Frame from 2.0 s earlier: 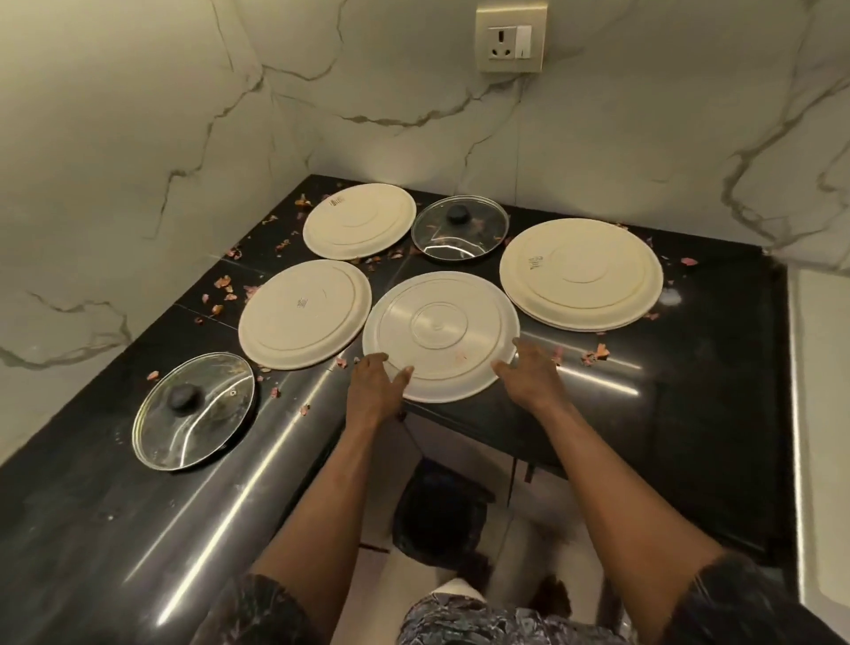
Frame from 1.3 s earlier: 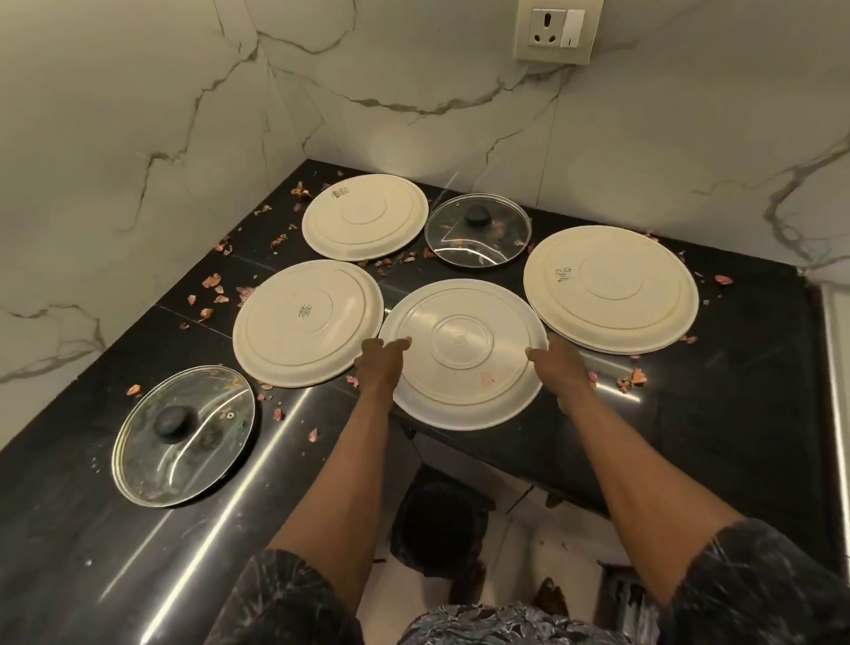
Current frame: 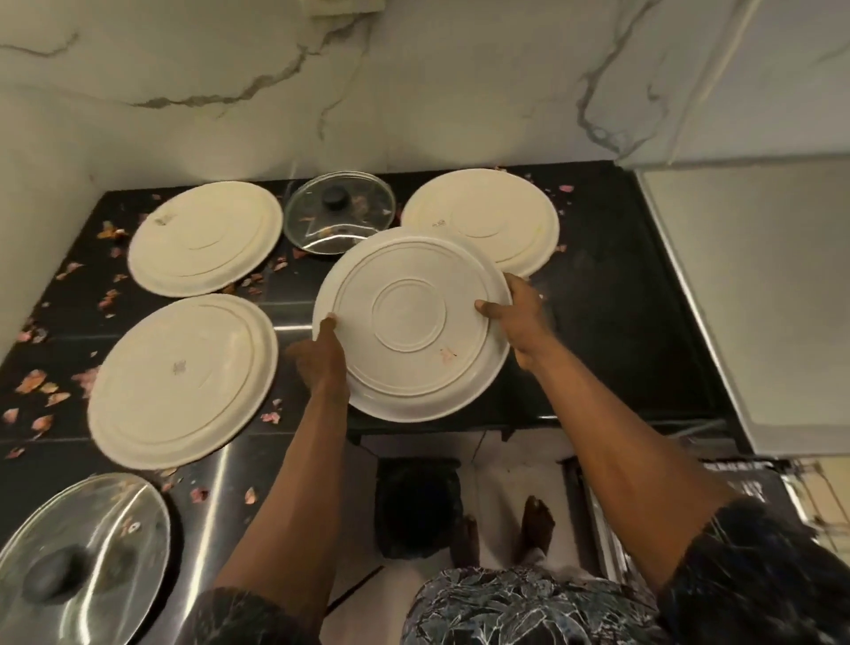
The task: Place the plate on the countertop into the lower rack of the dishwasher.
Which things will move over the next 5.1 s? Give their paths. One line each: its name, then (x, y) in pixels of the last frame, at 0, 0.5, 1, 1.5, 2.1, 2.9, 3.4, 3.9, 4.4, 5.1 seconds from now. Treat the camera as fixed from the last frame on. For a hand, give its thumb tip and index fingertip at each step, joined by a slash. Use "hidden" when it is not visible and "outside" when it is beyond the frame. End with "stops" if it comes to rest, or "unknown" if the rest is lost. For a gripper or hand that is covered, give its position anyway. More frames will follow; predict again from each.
glossy white plate: (412, 323) (588, 368) outside outside outside outside outside outside stops
left hand: (331, 312)/(305, 345) (530, 307)/(496, 309) (836, 482)/(766, 448) outside/(810, 561) outside (839, 511)/(832, 491) (817, 515)/(811, 488) (816, 562)/(826, 539) outside (680, 543)/(644, 470)
right hand: (472, 306)/(489, 278) (661, 400)/(700, 385) outside outside outside outside outside outside outside (744, 551)/(754, 514)

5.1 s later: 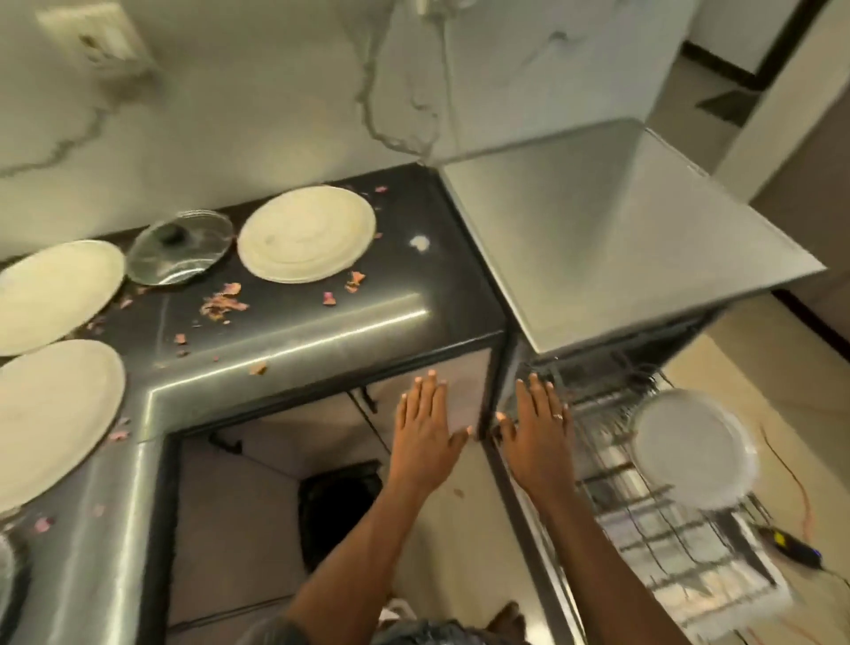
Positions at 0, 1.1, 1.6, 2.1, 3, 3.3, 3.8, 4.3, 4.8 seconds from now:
cream plate with printed mark: (307, 233) (279, 211) (295, 216) (293, 214) (396, 321) (486, 362) (686, 442) (707, 470) (676, 455)
left hand: (467, 426)/(439, 382) (276, 258)/(247, 256) (260, 238)/(235, 253) (259, 232)/(224, 243) (352, 309)/(343, 299) (437, 333)/(421, 321) (623, 395)/(591, 363) (652, 430)/(627, 399) (626, 419)/(617, 399)
right hand: (506, 414)/(522, 388) (332, 224)/(347, 211) (340, 214)/(360, 200) (338, 211)/(364, 200) (457, 324)/(496, 322) (546, 373)/(586, 377) (745, 476)/(776, 486) (743, 523)/(777, 543) (702, 503)/(723, 520)

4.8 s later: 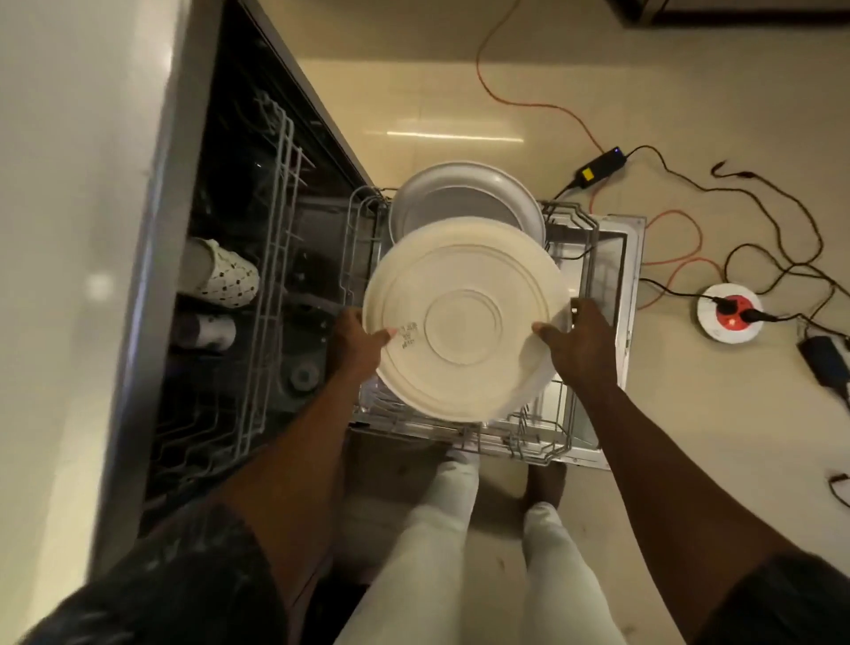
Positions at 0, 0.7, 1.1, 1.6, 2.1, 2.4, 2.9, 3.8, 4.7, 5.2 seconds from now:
cream plate with printed mark: (466, 319) (464, 192) (467, 197) (462, 216) (463, 233) (464, 239) (468, 246) stops
left hand: (394, 331)/(364, 317) (392, 211)/(369, 195) (401, 213)/(380, 197) (401, 229)/(382, 214) (408, 243)/(387, 228) (422, 261)/(394, 236) (457, 361)/(407, 312) outside outside outside
right hand: (535, 327)/(564, 309) (525, 218)/(551, 213) (521, 222)/(549, 217) (513, 235)/(540, 234) (519, 249)/(530, 253) (521, 267)/(534, 266) (506, 377)/(505, 326) outside outside outside

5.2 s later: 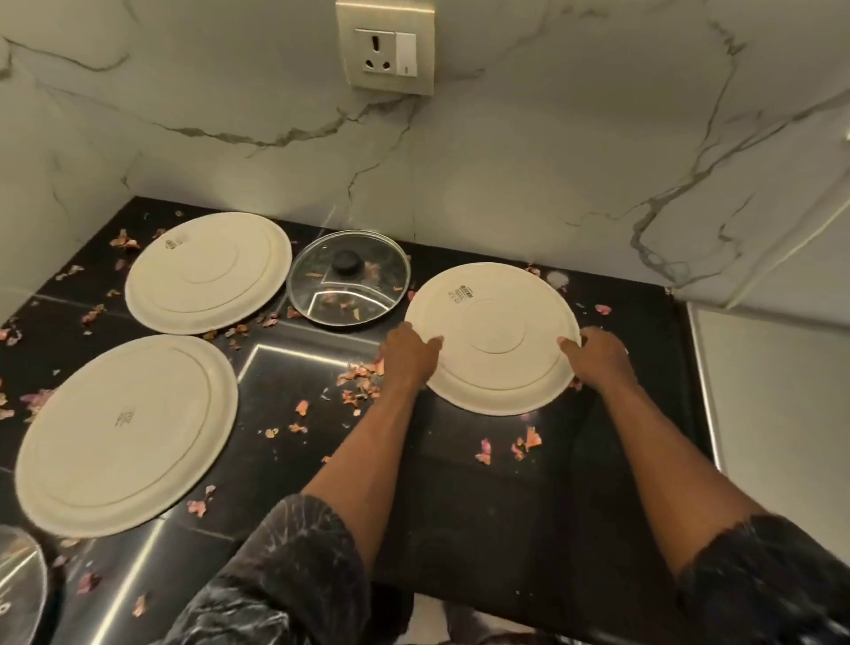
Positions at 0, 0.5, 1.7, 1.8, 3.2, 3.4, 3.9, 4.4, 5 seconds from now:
cream plate with barcode: (493, 338) (500, 337) (575, 573) (613, 614) outside outside outside outside outside
left hand: (437, 335)/(408, 328) (440, 323)/(421, 318) (490, 496)/(481, 476) (528, 526)/(518, 498) outside outside outside outside outside
right hand: (557, 339)/(577, 339) (560, 336)/(579, 335) outside outside outside outside outside outside outside

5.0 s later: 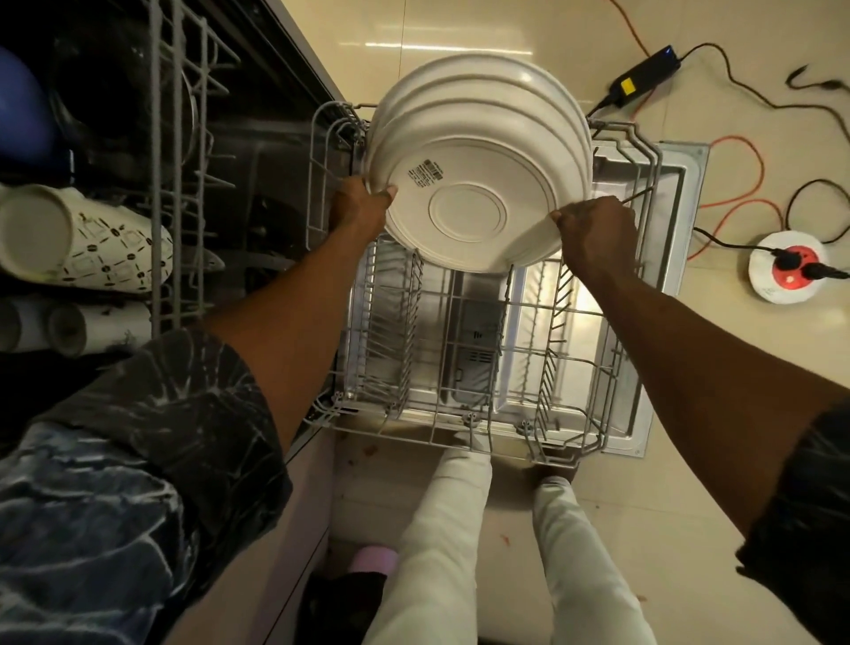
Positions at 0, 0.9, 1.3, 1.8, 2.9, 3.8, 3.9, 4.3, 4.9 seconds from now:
left hand: (393, 186)/(376, 187) (483, 422)/(384, 330) outside outside outside outside outside outside outside
right hand: (560, 212)/(560, 212) (600, 388)/(601, 308) outside outside outside outside outside outside outside

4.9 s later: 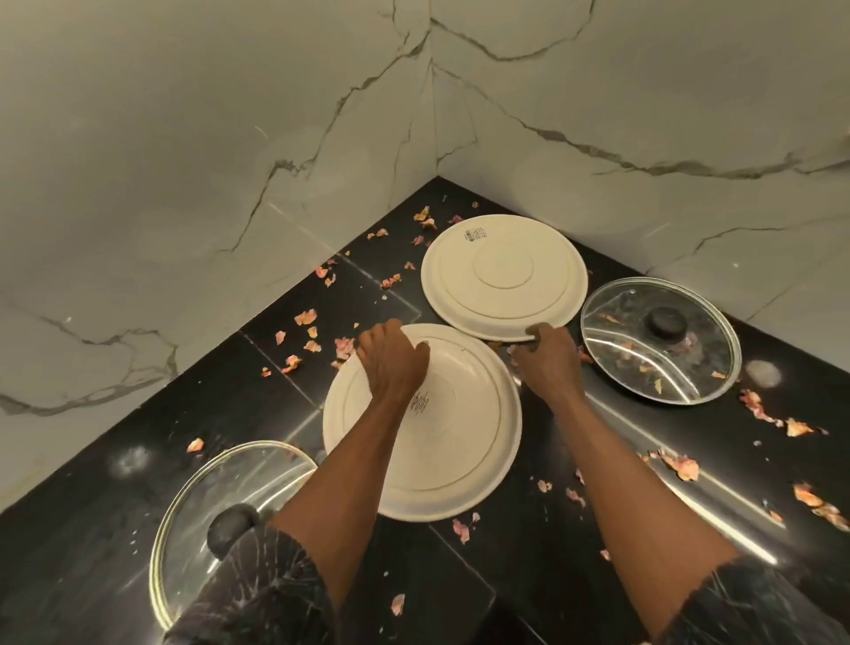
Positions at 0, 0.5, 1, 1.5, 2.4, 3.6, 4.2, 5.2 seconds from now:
cream plate with barcode: (503, 275) (502, 277) (497, 292) (531, 421) outside outside outside outside
left hand: (424, 341)/(400, 325) (453, 280)/(429, 288) (435, 319)/(429, 301) (439, 423)/(429, 389) outside outside outside outside
right hand: (516, 348)/(528, 337) (547, 268)/(579, 263) (558, 297)/(580, 277) (640, 437)/(655, 444) outside outside outside outside

